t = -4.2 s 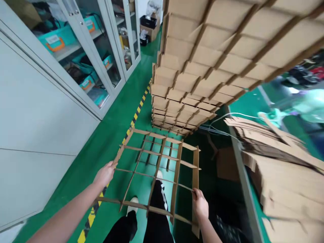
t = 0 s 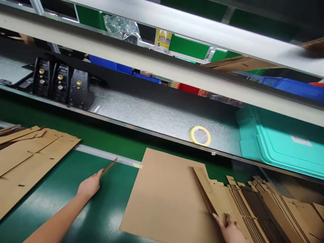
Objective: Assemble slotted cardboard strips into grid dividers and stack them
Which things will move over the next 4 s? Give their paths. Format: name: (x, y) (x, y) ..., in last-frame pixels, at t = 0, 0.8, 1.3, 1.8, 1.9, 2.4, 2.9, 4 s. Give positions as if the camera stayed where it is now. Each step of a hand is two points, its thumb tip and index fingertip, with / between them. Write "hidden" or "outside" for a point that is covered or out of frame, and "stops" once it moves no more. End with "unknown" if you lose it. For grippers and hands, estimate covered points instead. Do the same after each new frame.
short slotted cardboard strip: (107, 169) (59, 199) (103, 153) (105, 150) (107, 150) (105, 153) (106, 154) (97, 161)
long slotted cardboard strip: (209, 199) (132, 164) (138, 165) (142, 166) (144, 166) (142, 166) (142, 166) (146, 166)
long slotted cardboard strip: hidden hidden hidden hidden hidden hidden (208, 210) (131, 179)
left hand: (96, 180)/(103, 169) (99, 163)/(107, 151) (101, 160)/(108, 145) (102, 161)/(108, 145) (102, 161)/(109, 145) (103, 161)/(107, 148) (105, 159)/(105, 148) (84, 179)/(92, 161)
right hand: (215, 212)/(224, 213) (133, 164)/(134, 168) (133, 163)/(136, 168) (132, 162)/(135, 167) (134, 161)/(137, 167) (139, 164)/(143, 160) (211, 210)/(223, 213) (127, 180)/(129, 182)

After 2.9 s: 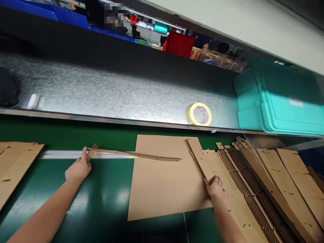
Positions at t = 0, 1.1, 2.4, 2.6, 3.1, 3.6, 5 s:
short slotted cardboard strip: (89, 155) (79, 167) (72, 191) (65, 198) (50, 217) (53, 208) hidden
long slotted cardboard strip: (137, 155) (142, 157) (143, 155) (143, 158) (137, 163) (137, 163) hidden
long slotted cardboard strip: (205, 177) (128, 174) (136, 171) (135, 173) (133, 177) (133, 177) hidden
long slotted cardboard strip: hidden hidden (207, 162) (156, 184) (112, 209) (117, 207) hidden
left hand: (89, 161)/(84, 149) (68, 190)/(71, 169) (51, 222)/(53, 214) (47, 228)/(51, 217) (41, 237)/(33, 221) (41, 239)/(41, 214) unknown
right hand: (208, 177)/(217, 176) (124, 177)/(126, 177) (205, 179)/(210, 173) (161, 190)/(157, 179) (106, 215)/(107, 207) (105, 211)/(107, 206) (217, 191)/(223, 189)

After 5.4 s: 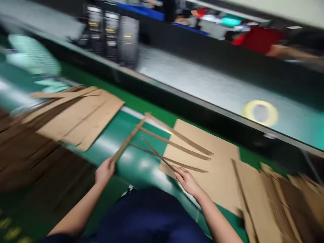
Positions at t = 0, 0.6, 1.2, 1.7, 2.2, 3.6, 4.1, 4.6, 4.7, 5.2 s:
short slotted cardboard strip: (128, 140) (126, 138) (126, 139) (128, 138) (103, 125) (117, 139) (120, 137) (119, 137) stops
long slotted cardboard strip: (180, 136) (168, 139) (170, 135) (171, 154) (144, 169) (148, 175) (152, 179) (140, 179) (138, 178) (122, 175)
long slotted cardboard strip: (175, 145) (163, 148) (166, 141) (164, 155) (149, 161) (153, 162) (151, 160) (154, 160) (147, 156) (147, 156)
long slotted cardboard strip: (167, 159) (159, 160) (162, 157) (156, 159) (152, 150) (162, 139) (166, 140) (164, 139) (158, 139) (158, 139)
long slotted cardboard strip: (172, 169) (151, 172) (154, 177) (152, 166) (153, 139) (168, 127) (171, 129) (171, 129) (166, 127) (166, 127)
short slotted cardboard strip: (104, 124) (104, 124) (104, 124) (104, 124) (104, 124) (104, 124) (104, 124) (104, 124) (104, 124) (100, 115)
left hand: (116, 160)/(115, 157) (104, 165)/(106, 157) (109, 165)/(111, 156) (106, 159)/(107, 151) unknown
right hand: (175, 174)/(170, 166) (142, 175)/(140, 172) (182, 149)/(190, 138) (183, 180)/(181, 177) (180, 168)/(175, 172) (178, 167)/(178, 163) (181, 171)/(179, 170) unknown

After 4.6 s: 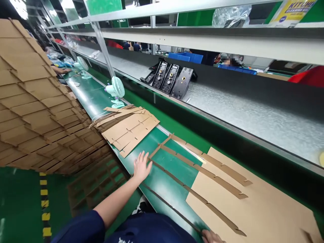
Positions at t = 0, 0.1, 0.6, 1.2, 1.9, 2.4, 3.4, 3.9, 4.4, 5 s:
long slotted cardboard strip: (170, 206) (168, 203) (157, 187) (182, 231) (189, 224) (197, 226) (247, 222) stops
long slotted cardboard strip: (190, 190) (182, 181) stops
long slotted cardboard strip: (200, 168) (194, 166) (194, 166) (194, 166) (194, 166) (194, 166) (193, 161) (188, 161) (192, 164) (192, 164)
long slotted cardboard strip: (208, 158) (201, 155) (201, 155) (201, 155) (201, 155) (201, 155) (201, 155) (201, 155) (200, 151) (202, 155)
short slotted cardboard strip: (141, 136) (141, 136) (143, 129) (241, 228) (267, 234) (248, 225) (243, 228) (239, 232) (239, 231) (238, 235)
left hand: (149, 161)/(147, 152) (143, 152)/(140, 145) (131, 144)/(133, 142) (197, 240)/(202, 231) outside outside (236, 199)/(240, 193) (231, 200)/(233, 203) (240, 184)/(247, 182) (235, 181)/(251, 184)

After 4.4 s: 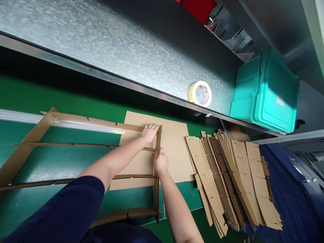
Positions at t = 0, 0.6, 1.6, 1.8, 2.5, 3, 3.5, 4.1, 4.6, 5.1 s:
long slotted cardboard strip: (106, 124) (111, 127) (106, 126) (105, 127) (105, 128) (104, 128) (104, 128) (106, 129) (112, 128) (112, 128)
short slotted cardboard strip: (157, 169) (163, 170) (163, 170) (163, 170) (167, 170) (168, 170) (167, 167) (173, 186) (155, 205) (113, 227)
left hand: (154, 134)/(158, 129) (151, 133)/(161, 128) (150, 133)/(161, 128) (150, 133)/(161, 127) (149, 134)/(160, 130) (149, 134)/(160, 129) (151, 134)/(159, 130) (138, 141)/(140, 131) (59, 197)/(55, 179) outside
right hand: (157, 152)/(159, 151) (156, 155)/(158, 153) (158, 157)/(161, 149) (158, 156)/(162, 148) (160, 158)/(163, 149) (159, 161)/(162, 149) (160, 163)/(162, 149) (167, 175)/(173, 164) (156, 198)/(164, 181) (153, 210)/(160, 194)

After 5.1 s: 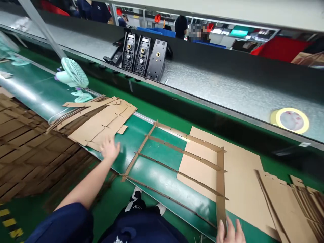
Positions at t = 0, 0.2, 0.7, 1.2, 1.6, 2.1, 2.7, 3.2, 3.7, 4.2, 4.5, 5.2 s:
short slotted cardboard strip: (114, 126) (112, 126) (156, 135) (225, 181) (207, 170) (201, 171) (202, 172) (201, 172) (200, 170) (201, 171) (200, 172) (197, 172)
left hand: (119, 144)/(114, 137) (105, 144)/(97, 138) (134, 166)/(133, 154) (159, 182)/(160, 168) (161, 180)/(162, 166) (161, 180)/(162, 167) (160, 180)/(162, 167) (160, 180)/(162, 167) (160, 180)/(162, 167) (160, 179)/(162, 167) (160, 180)/(162, 167) (137, 151)/(138, 144)
right hand: (218, 219)/(224, 210) (198, 206)/(202, 198) (148, 165)/(149, 159) (214, 206)/(213, 211) (202, 202)/(201, 204) (196, 200)/(198, 203) (200, 178)/(200, 183) (203, 169)/(207, 170) (202, 166)/(206, 155) (202, 158)/(206, 154) (200, 152)/(206, 147) (197, 156)/(201, 149)

